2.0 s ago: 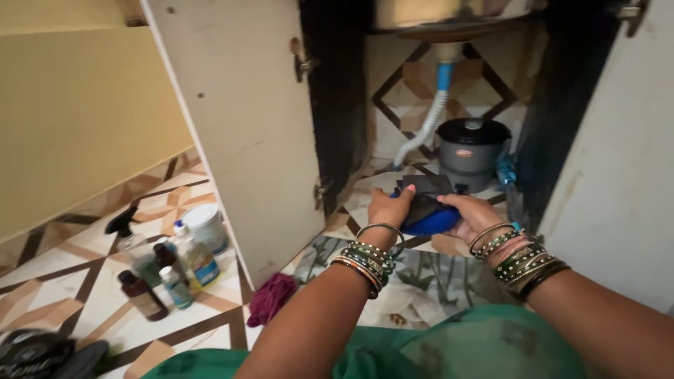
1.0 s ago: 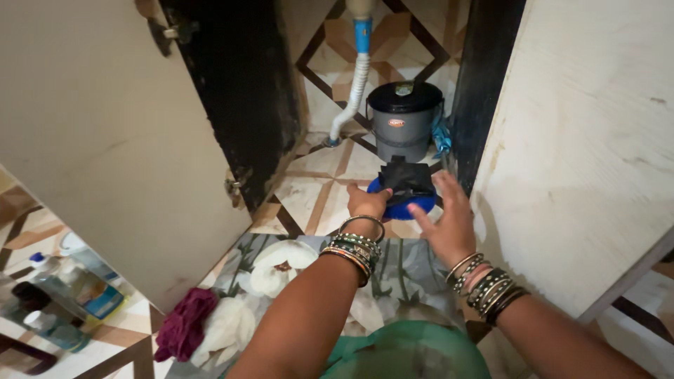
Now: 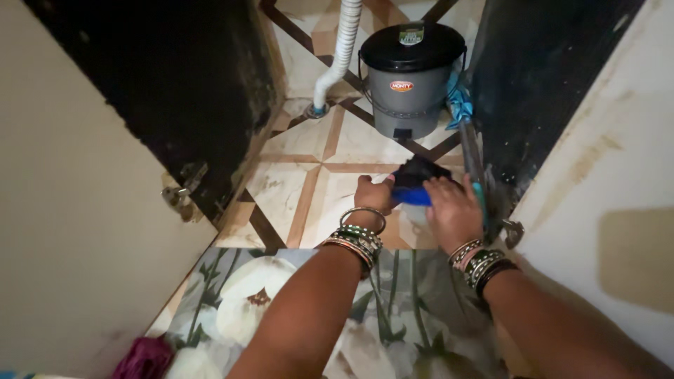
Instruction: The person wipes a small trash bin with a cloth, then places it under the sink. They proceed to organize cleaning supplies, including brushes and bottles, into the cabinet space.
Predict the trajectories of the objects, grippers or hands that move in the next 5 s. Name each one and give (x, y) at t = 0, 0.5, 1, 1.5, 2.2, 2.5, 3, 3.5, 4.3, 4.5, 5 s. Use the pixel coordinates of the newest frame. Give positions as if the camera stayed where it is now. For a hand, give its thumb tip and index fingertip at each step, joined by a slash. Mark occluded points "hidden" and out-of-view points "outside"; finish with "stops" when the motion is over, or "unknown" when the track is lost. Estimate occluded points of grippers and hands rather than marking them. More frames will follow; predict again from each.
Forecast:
blue dish with folded black plastic bags: (419, 182) (440, 168) (434, 156) (430, 156) (445, 173) stops
left hand: (392, 177)/(371, 178) (383, 191)/(373, 190) (385, 198)/(380, 197) (385, 193)/(377, 189) (352, 168)/(344, 161) (271, 191)/(263, 179) outside outside outside outside outside
right hand: (431, 207)/(428, 182) (447, 186)/(444, 170) (437, 180)/(444, 162) (426, 189)/(434, 154) (367, 206)/(360, 160) (282, 239)/(262, 180) outside outside outside outside outside

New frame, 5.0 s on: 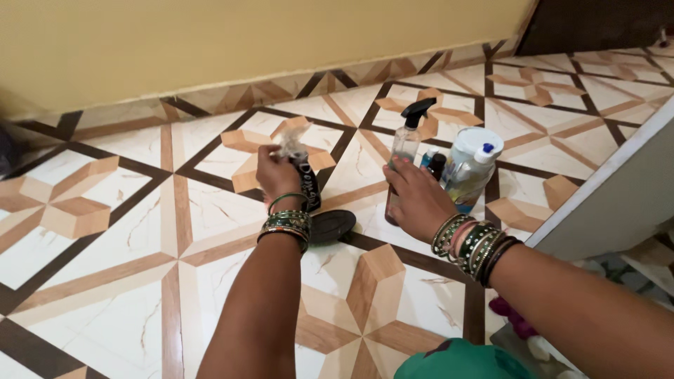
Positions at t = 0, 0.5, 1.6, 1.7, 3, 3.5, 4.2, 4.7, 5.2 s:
black and white plastic napkin packet: (299, 174) (423, 119) outside outside outside outside outside outside outside
left hand: (283, 159)/(279, 151) (378, 50)/(396, 28) outside outside outside outside outside outside outside
right hand: (392, 206)/(388, 168) (518, 189)/(537, 122) outside outside outside outside outside outside outside

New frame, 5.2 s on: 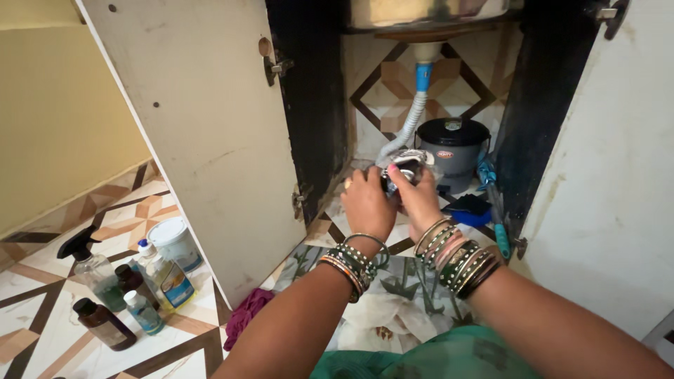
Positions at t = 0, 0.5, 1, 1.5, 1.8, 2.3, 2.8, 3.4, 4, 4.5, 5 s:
black and white plastic napkin packet: (408, 173) (442, 169) (445, 159) (454, 163) (464, 179) (478, 192) (485, 181) (499, 172) (496, 181) (492, 188) (482, 198)
left hand: (393, 197)/(379, 174) (440, 189)/(424, 166) (446, 189)/(406, 162) (452, 192)/(420, 168) (457, 203)/(439, 181) (457, 212)/(438, 198) (426, 201)/(423, 189) (422, 206)/(416, 195) (427, 205)/(421, 194) (429, 209)/(424, 200) (429, 203)/(424, 193)
right hand: (393, 172)/(403, 167) (456, 177)/(464, 167) (476, 172)/(471, 167) (450, 191)/(475, 178) (465, 199)/(486, 190) (479, 202)/(501, 196) (484, 183)/(498, 174) (492, 185)/(510, 172) (488, 188)/(501, 181) (486, 189)/(504, 186) (486, 196)/(501, 202)

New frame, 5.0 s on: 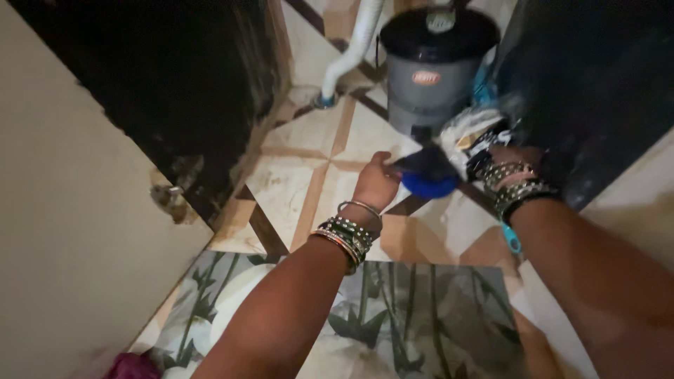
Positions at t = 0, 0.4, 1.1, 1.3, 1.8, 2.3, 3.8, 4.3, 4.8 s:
blue dish with folded black plastic bags: (428, 173) (442, 187) (444, 189) (424, 180) (415, 174) (446, 179) (449, 225) stops
left hand: (398, 173)/(389, 153) (431, 157)/(416, 131) (427, 184)/(414, 157) (412, 198)/(394, 174) (403, 205)/(389, 188) (405, 209)/(397, 193) (421, 178)/(403, 143) (121, 224)/(97, 157) outside
right hand: (487, 147)/(510, 153) (514, 140)/(536, 143) (470, 170)/(484, 160) (437, 194)/(447, 177) (416, 217)/(404, 182) (437, 217)/(438, 188) (452, 250)/(444, 185) (230, 324)/(175, 229) outside

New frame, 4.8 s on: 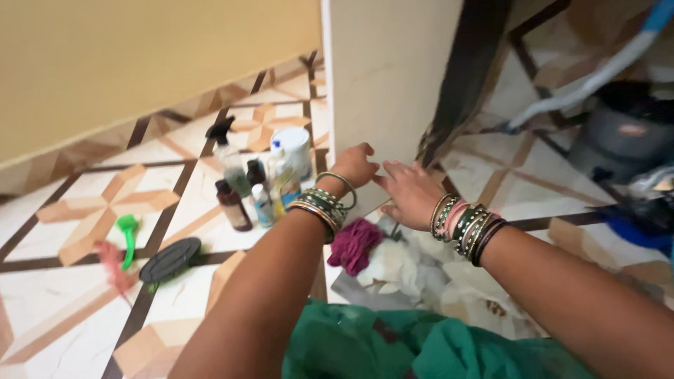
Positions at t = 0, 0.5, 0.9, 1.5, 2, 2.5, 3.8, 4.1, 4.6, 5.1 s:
maroon cloth: (355, 245) (356, 252) (350, 247) (268, 224) (185, 218) (227, 237) stops
green plastic brush: (128, 236) (128, 236) (128, 236) (128, 236) (128, 236) (128, 236) (103, 166) (133, 151) (239, 142) (400, 121)
left hand: (375, 166)/(368, 153) (353, 219)/(347, 212) (352, 214)/(344, 219) (234, 187)/(239, 181) (154, 190)/(152, 183) (147, 243)/(144, 241) (105, 180)/(103, 175) (118, 150)/(121, 149) (202, 113)/(207, 118) (354, 83)/(361, 89)
right hand: (385, 211)/(376, 174) (358, 251)/(350, 228) (354, 216)/(354, 210) (266, 206)/(268, 197) (188, 220)/(194, 214) (179, 233)/(185, 229) (195, 205)/(193, 200) (230, 173)/(236, 159) (311, 141)/(316, 138) (438, 124)/(439, 121)

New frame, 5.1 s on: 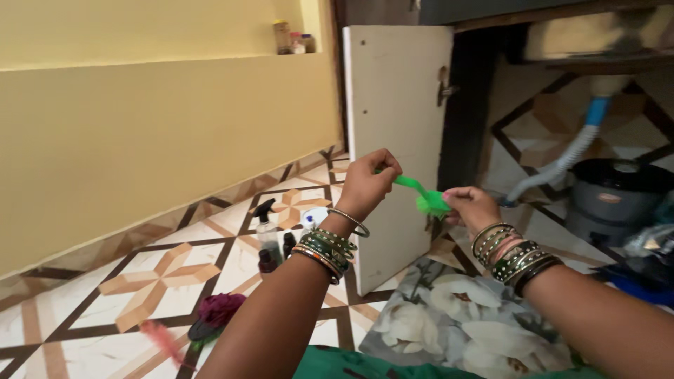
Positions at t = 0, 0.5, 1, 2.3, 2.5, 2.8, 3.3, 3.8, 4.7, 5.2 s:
green plastic brush: (421, 193) (524, 174) (642, 194) outside outside outside outside outside outside outside
left hand: (393, 170)/(397, 173) (511, 175)/(518, 172) (654, 204)/(637, 178) (658, 253)/(653, 239) (652, 257)/(645, 247) (636, 261)/(633, 256) (631, 261)/(607, 253) (600, 269)/(601, 264) (623, 264)/(601, 254) (607, 237)/(605, 228)
right hand: (447, 195)/(447, 194) (558, 192)/(545, 199) (651, 197)/(623, 206) outside outside outside outside outside outside outside

